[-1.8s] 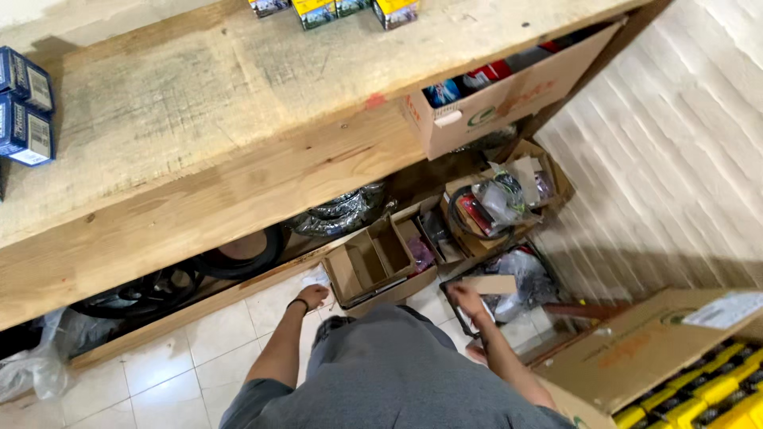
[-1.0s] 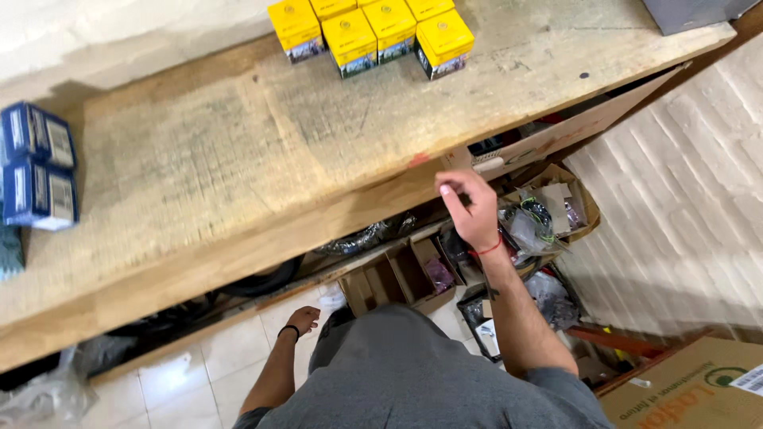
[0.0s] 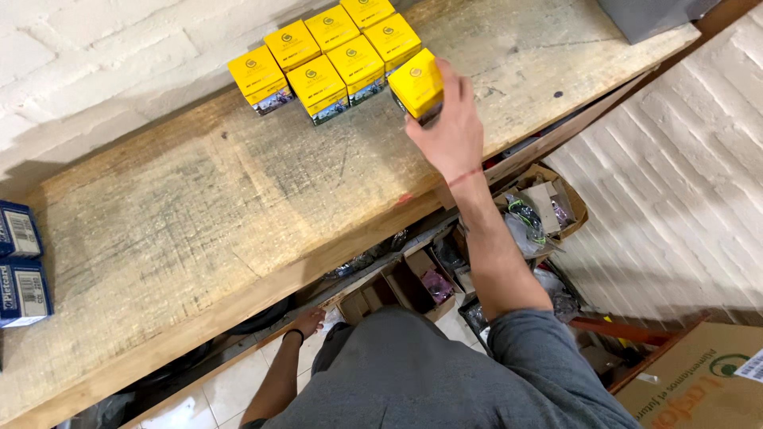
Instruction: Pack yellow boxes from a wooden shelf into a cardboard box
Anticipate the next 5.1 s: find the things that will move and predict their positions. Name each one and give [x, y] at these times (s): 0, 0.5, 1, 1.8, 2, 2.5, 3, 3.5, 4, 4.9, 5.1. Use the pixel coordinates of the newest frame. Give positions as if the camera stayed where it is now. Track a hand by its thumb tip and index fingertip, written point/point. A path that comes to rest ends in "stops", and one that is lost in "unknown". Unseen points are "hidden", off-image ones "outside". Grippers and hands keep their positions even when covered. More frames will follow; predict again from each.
small yellow box: [418, 86] [442, 182] [483, 227] [545, 352] [586, 415] outside outside outside outside outside outside
left hand: [328, 311]/[330, 311] [399, 261]/[402, 254] [489, 262]/[468, 207] [540, 355]/[578, 355] outside/[584, 413] outside outside outside outside outside outside
right hand: [409, 119]/[438, 62] [438, 220]/[485, 175] [482, 283]/[538, 251] outside outside outside outside outside outside outside outside

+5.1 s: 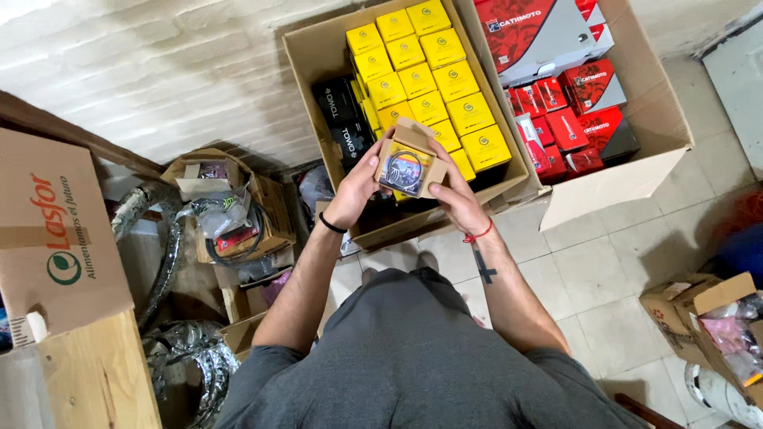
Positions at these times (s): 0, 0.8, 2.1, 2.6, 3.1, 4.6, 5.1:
small yellow box: [408, 164] [432, 139] [433, 138] [428, 141] [427, 139] [421, 142] [410, 147]
flat square printed packet: [405, 170] [425, 148] hidden [421, 150] [426, 142] hidden hidden
left hand: [381, 157]/[393, 131] [428, 162]/[429, 128] [420, 148]/[412, 126] [424, 163]/[421, 135] [366, 137]/[382, 126] [428, 173]/[432, 156] [416, 171]/[405, 119]
right hand: [429, 188]/[430, 144] [437, 165]/[446, 119] [449, 157]/[448, 109] [439, 159]/[438, 113] [448, 149]/[443, 105] [440, 140]/[432, 117] [453, 140]/[450, 109]

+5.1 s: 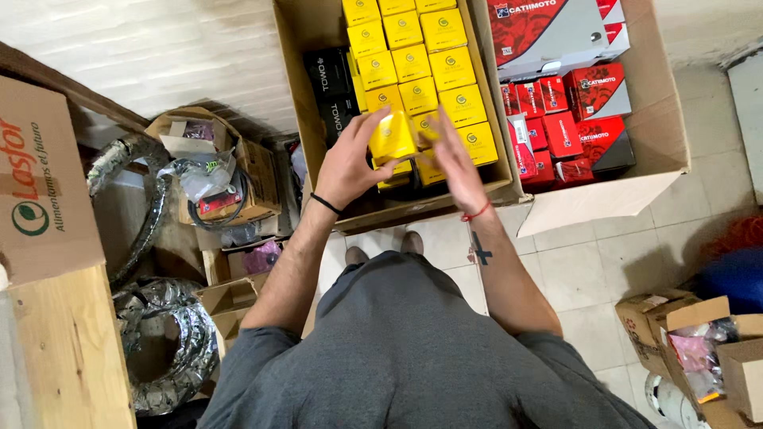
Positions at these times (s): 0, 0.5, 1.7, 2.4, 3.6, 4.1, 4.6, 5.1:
small yellow box: [392, 138] [394, 150] stops
left hand: [395, 164]/[388, 109] [392, 163]/[378, 122] [389, 182]/[380, 180] [393, 176]/[379, 171] [326, 416]/[331, 416] [233, 386]/[236, 378] [245, 422]/[250, 419] [206, 428]/[214, 422]
right hand: [436, 138]/[439, 103] [508, 138]/[503, 119] [486, 145]/[476, 136] [486, 147]/[474, 140] [365, 275]/[354, 271] [316, 281]/[316, 279] [191, 288]/[187, 292] outside

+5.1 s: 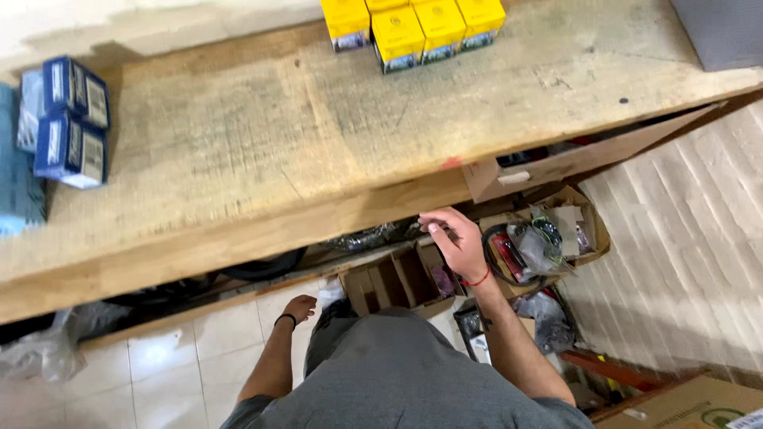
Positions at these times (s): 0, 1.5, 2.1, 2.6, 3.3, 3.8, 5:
small yellow box: [347, 23] [343, 88] [434, 180] [464, 216] [491, 322] outside outside
left hand: [319, 298]/[318, 297] [289, 268]/[287, 270] [359, 263]/[360, 263] [456, 257]/[469, 208] [463, 345]/[486, 324] outside outside
right hand: [431, 224]/[421, 217] [322, 105]/[309, 31] [470, 174]/[439, 140] [470, 235]/[507, 197] [471, 402]/[527, 387] outside outside

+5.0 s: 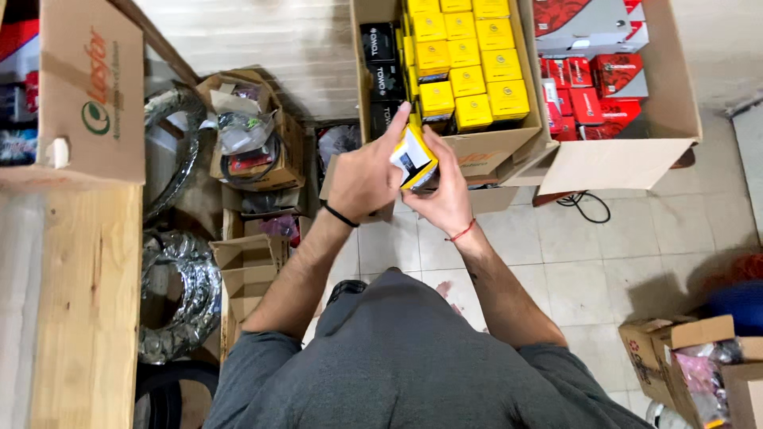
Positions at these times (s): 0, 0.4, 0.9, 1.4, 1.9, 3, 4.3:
small yellow box: [414, 157] [424, 138] [397, 90] [404, 75] [416, 62] [437, 56] [421, 58]
flat square printed packet: hidden hidden hidden [402, 79] [413, 63] [376, 19] [414, 55]
left hand: [389, 165]/[403, 109] [388, 101]/[400, 100] [393, 97]/[385, 45] [376, 66]/[389, 44] [378, 47]/[372, 12] [352, 25]/[377, 13] [419, 69]/[414, 55]
right hand: [405, 187]/[425, 134] [409, 165]/[451, 122] [389, 123]/[423, 87] [425, 87]/[434, 60] [428, 80]/[447, 46] [455, 69]/[465, 39] [430, 76]/[445, 43]

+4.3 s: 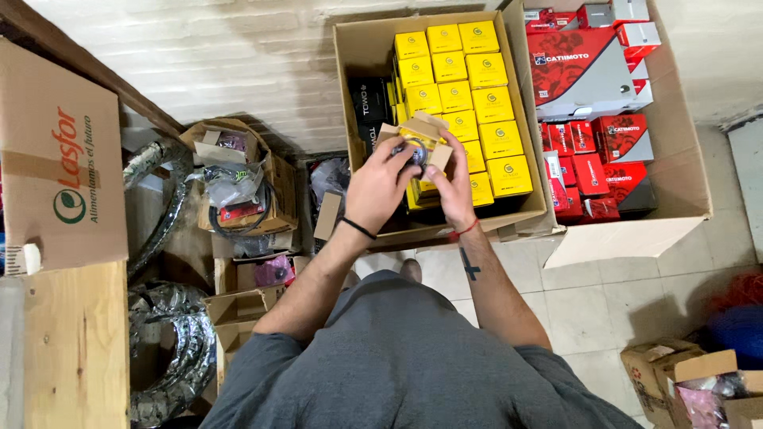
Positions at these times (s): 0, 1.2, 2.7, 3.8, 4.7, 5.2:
small yellow box: [420, 147] [412, 157] [386, 132] [364, 81] stops
left hand: [419, 167]/[413, 150] [402, 170]/[405, 153] [395, 164]/[367, 114] [375, 111]/[380, 77] [374, 97]/[379, 91] [281, 173]/[278, 166]
right hand: [430, 167]/[444, 129] [430, 155]/[423, 136] [398, 143]/[401, 128] [509, 112]/[498, 104] [522, 122]/[515, 114] [471, 118]/[460, 111]

